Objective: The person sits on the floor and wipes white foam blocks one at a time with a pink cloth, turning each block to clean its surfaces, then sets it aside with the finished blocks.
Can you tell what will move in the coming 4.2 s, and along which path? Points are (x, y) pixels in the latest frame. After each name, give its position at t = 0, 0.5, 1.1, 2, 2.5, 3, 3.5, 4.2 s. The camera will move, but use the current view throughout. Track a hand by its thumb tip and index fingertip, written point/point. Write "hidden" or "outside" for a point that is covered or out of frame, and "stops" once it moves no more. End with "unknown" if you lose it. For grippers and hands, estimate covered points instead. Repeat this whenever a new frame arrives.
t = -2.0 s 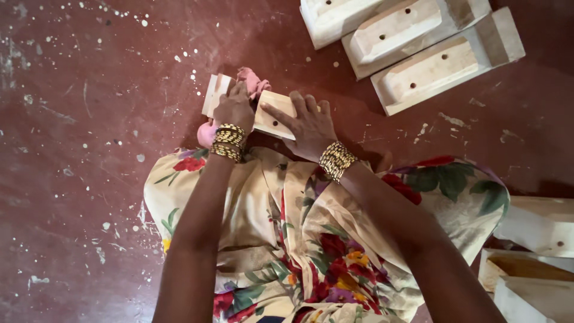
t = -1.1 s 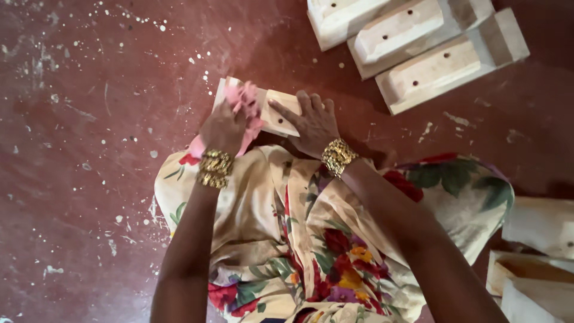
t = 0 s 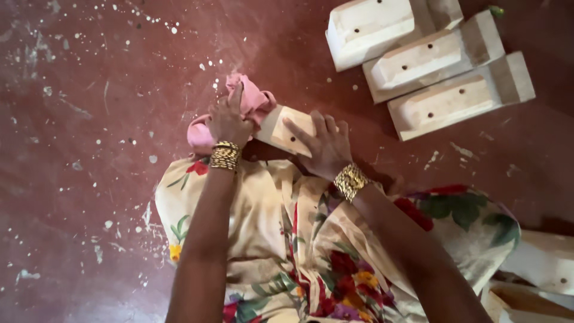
pink cloth: (240, 106) (230, 107) (220, 148) (373, 135) (310, 143) (321, 121) (322, 129) (321, 131)
white block with two holes: (283, 127) (274, 123) (275, 135) (284, 134) (296, 104) (289, 104) (295, 102) (296, 110)
left hand: (250, 114)/(237, 86) (223, 101)/(225, 82) (225, 166)/(214, 162) (335, 139)/(277, 103) (301, 88)/(305, 77) (294, 92)/(293, 84) (306, 102)/(290, 92) (311, 102)/(295, 93)
right hand: (294, 154)/(285, 118) (297, 155)/(281, 120) (298, 154)/(284, 121) (375, 117)/(382, 99) (316, 167)/(310, 136) (311, 104)/(309, 80) (326, 137)/(318, 110) (321, 149)/(318, 124)

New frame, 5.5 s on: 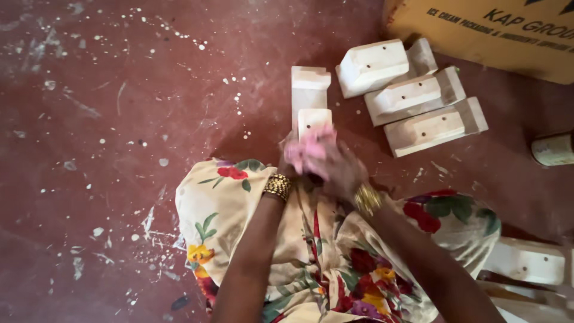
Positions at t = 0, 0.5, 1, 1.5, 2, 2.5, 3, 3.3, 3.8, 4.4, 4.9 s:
pink cloth: (310, 149) (314, 125) (287, 125) (294, 117) (302, 116) (284, 145) (278, 90) (263, 111) (271, 121) (248, 110) (278, 107)
white block with two holes: (311, 115) (309, 124) (308, 94) (305, 113) (305, 128) (308, 128) (309, 127) (305, 131) (292, 98) (245, 70) (245, 70)
white block with two holes: (386, 68) (386, 68) (386, 68) (386, 68) (386, 68) (386, 68) (386, 68) (386, 68) (386, 68) (386, 68) (375, 76)
left hand: (322, 163)/(312, 126) (319, 166)/(313, 132) (277, 136)/(286, 130) (290, 124)/(275, 119) (297, 119)/(295, 98) (275, 145)/(273, 139) (290, 87)/(281, 87) (274, 110)/(260, 113) (274, 118)/(272, 128) (251, 102)/(252, 108) (282, 106)/(279, 100)
right hand: (316, 172)/(302, 157) (316, 119)/(299, 105) (291, 115)/(293, 96) (296, 152)/(308, 115) (326, 155)/(325, 121) (331, 158)/(329, 120) (323, 153)/(325, 119) (326, 155)/(323, 121) (299, 120)/(306, 91) (328, 35)/(366, 15) (334, 62)/(371, 38)

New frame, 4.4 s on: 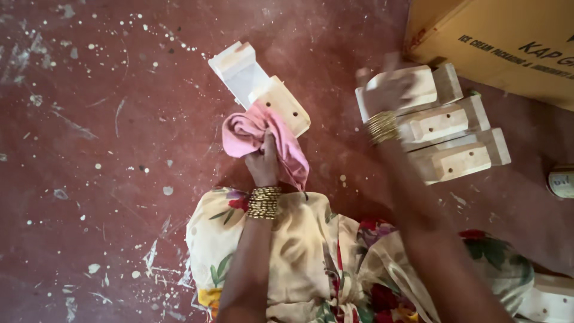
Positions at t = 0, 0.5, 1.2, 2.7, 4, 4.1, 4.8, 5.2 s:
pink cloth: (265, 139) (302, 142) (313, 172) (338, 128) (291, 179) (276, 160) (354, 181) (347, 91)
white block with two holes: (411, 90) (397, 101) (346, 150) (341, 156) (345, 153) (342, 149) (354, 146) (351, 154)
left hand: (269, 132)/(269, 136) (308, 142)/(303, 133) (310, 161)/(321, 150) (369, 202)/(374, 171) (307, 193)/(302, 168) (286, 171)/(271, 154) (351, 222)/(356, 194) (343, 116)/(342, 109)
right hand: (358, 63)/(401, 44) (360, 91)/(401, 66) (334, 200)/(353, 145) (330, 132)/(319, 125) (328, 183)/(346, 151) (326, 169)/(366, 140) (376, 176)/(393, 142) (368, 176)/(389, 141)

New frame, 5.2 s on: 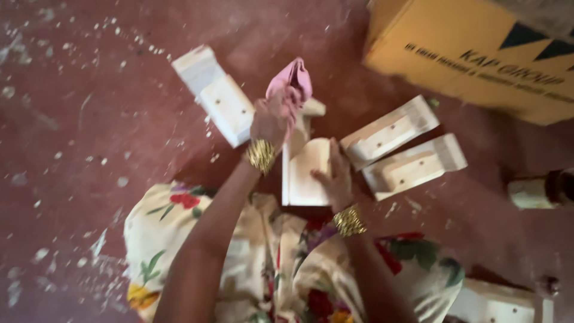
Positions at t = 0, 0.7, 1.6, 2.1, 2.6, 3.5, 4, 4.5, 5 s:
pink cloth: (291, 90) (272, 217) (311, 140) (303, 187) (288, 131) (238, 167) (244, 162) (254, 174) (262, 177)
white block with two holes: (306, 154) (301, 151) (317, 162) (312, 163) (316, 161) (309, 141) (253, 83) (253, 88) (253, 88)
white block with two holes: (390, 132) (390, 132) (390, 132) (390, 132) (390, 132) (390, 132) (390, 132) (387, 133) (337, 147)
left hand: (287, 114)/(288, 107) (275, 213)/(280, 195) (300, 157)/(320, 143) (293, 216)/(296, 177) (299, 158)/(292, 126) (233, 155)/(228, 145) (237, 152)/(229, 143) (253, 163)/(244, 148) (263, 172)/(258, 155)
right hand: (311, 172)/(332, 139) (306, 172)/(328, 139) (313, 187)/(327, 144) (312, 181)/(328, 149) (316, 183)/(334, 144) (294, 152)/(330, 123) (235, 79)/(266, 56) (350, 110)/(409, 101) (317, 165)/(356, 128)

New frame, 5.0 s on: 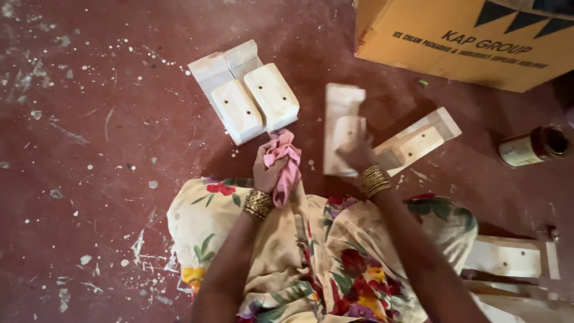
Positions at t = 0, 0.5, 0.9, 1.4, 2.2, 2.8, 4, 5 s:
pink cloth: (284, 161) (366, 134) (333, 186) (381, 124) (362, 145) (385, 120) (352, 116) (293, 178)
white block with two holes: (344, 130) (339, 137) (337, 137) (339, 134) (348, 113) (343, 130) (336, 130) (348, 151)
left hand: (285, 157)/(278, 143) (329, 143)/(332, 123) (301, 151)/(298, 148) (342, 150)/(312, 128) (348, 147)/(344, 131) (352, 131)/(358, 124) (356, 152)/(329, 128) (298, 175)/(294, 163)
right hand: (331, 146)/(362, 108) (345, 163)/(357, 112) (365, 220)/(354, 194) (381, 127)/(387, 99) (376, 160)/(375, 125) (375, 140)/(404, 107) (351, 129)/(345, 112) (325, 171)/(333, 143)

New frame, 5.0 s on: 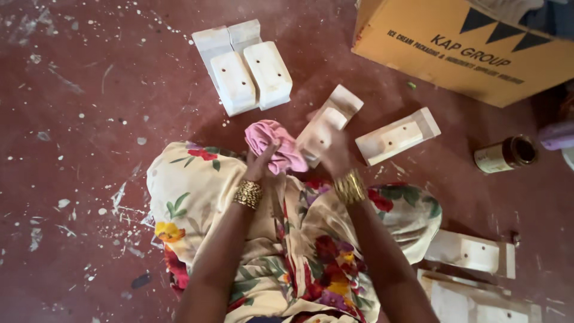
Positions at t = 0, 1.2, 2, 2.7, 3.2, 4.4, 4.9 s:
pink cloth: (274, 146) (301, 137) (313, 161) (327, 94) (299, 147) (289, 33) (280, 61)
left hand: (279, 143)/(277, 134) (304, 143)/(297, 125) (315, 174)/(308, 159) (323, 96)/(330, 83) (289, 150)/(299, 135) (290, 71)/(296, 53) (292, 94)/(286, 70)
right hand: (304, 141)/(315, 118) (317, 136)/(328, 113) (336, 147)/(343, 106) (333, 143)/(343, 116) (331, 144)/(344, 115) (346, 134)/(342, 108) (342, 136)/(340, 112)

